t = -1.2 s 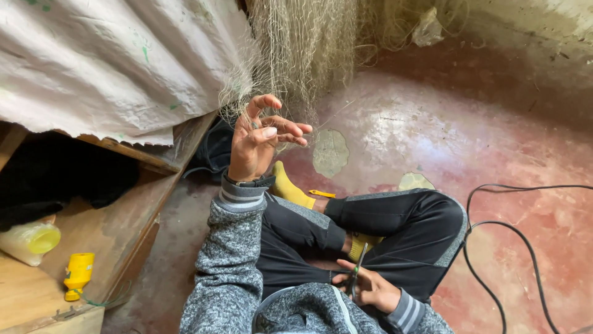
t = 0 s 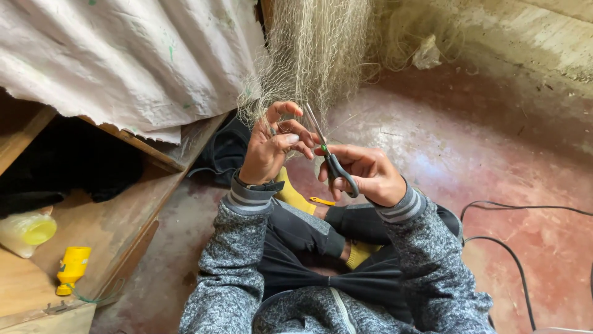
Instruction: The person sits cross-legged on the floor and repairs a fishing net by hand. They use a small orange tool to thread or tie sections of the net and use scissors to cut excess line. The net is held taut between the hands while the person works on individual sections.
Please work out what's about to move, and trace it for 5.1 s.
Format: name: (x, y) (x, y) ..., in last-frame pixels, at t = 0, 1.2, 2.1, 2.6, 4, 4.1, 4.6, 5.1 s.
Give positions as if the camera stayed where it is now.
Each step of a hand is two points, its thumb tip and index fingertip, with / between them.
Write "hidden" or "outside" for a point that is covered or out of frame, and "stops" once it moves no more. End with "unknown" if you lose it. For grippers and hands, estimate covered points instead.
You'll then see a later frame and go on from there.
black-handled scissors: (329, 157) (324, 151) (388, 149) (379, 171) hidden hidden hidden hidden
orange netting needle: (322, 200) (322, 200) (322, 200) (322, 200) (341, 140) (348, 144) (359, 118) (301, 95)
pale mesh fishing net: (309, 58) (306, 55) (302, 55) (303, 64) (336, 69) (344, 70) (325, 64) (271, 46)
left hand: (294, 137)/(298, 113) (288, 139)/(294, 114) (277, 136)/(283, 109) (267, 133)/(275, 110) (337, 133)/(319, 112) (346, 136)/(329, 116) (328, 128)/(313, 105) (288, 118)/(269, 90)
right hand: (335, 186)/(320, 150) (338, 176)/(317, 147) (381, 164)/(389, 137) (368, 178)/(374, 177) (354, 158)/(349, 141) (364, 162)/(356, 155) (369, 136)/(364, 134) (306, 109)/(302, 109)

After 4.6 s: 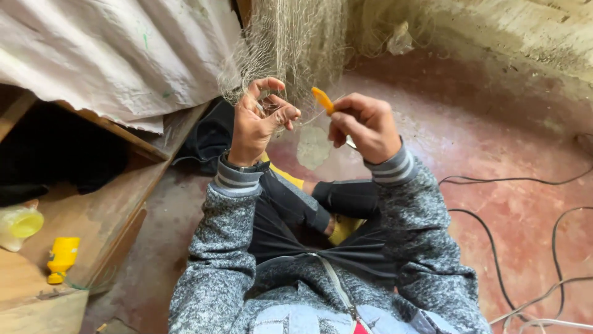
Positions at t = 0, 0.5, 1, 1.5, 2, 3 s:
orange netting needle: (324, 101) (268, 78) (298, 31) (327, 6) (284, 72) (297, 23)
pale mesh fishing net: (290, 50) (240, 32) (238, 28) (266, 15) stops
left hand: (295, 109)/(281, 88) (258, 100)/(241, 74) (235, 89)/(232, 83) (258, 83)/(255, 77) (264, 80)/(260, 72) (257, 75)/(247, 70)
right hand: (332, 117)/(327, 115) (273, 91)/(270, 91) (294, 40)/(294, 40) (319, 28)/(323, 24) (272, 73)/(273, 77) (275, 24)/(276, 35)

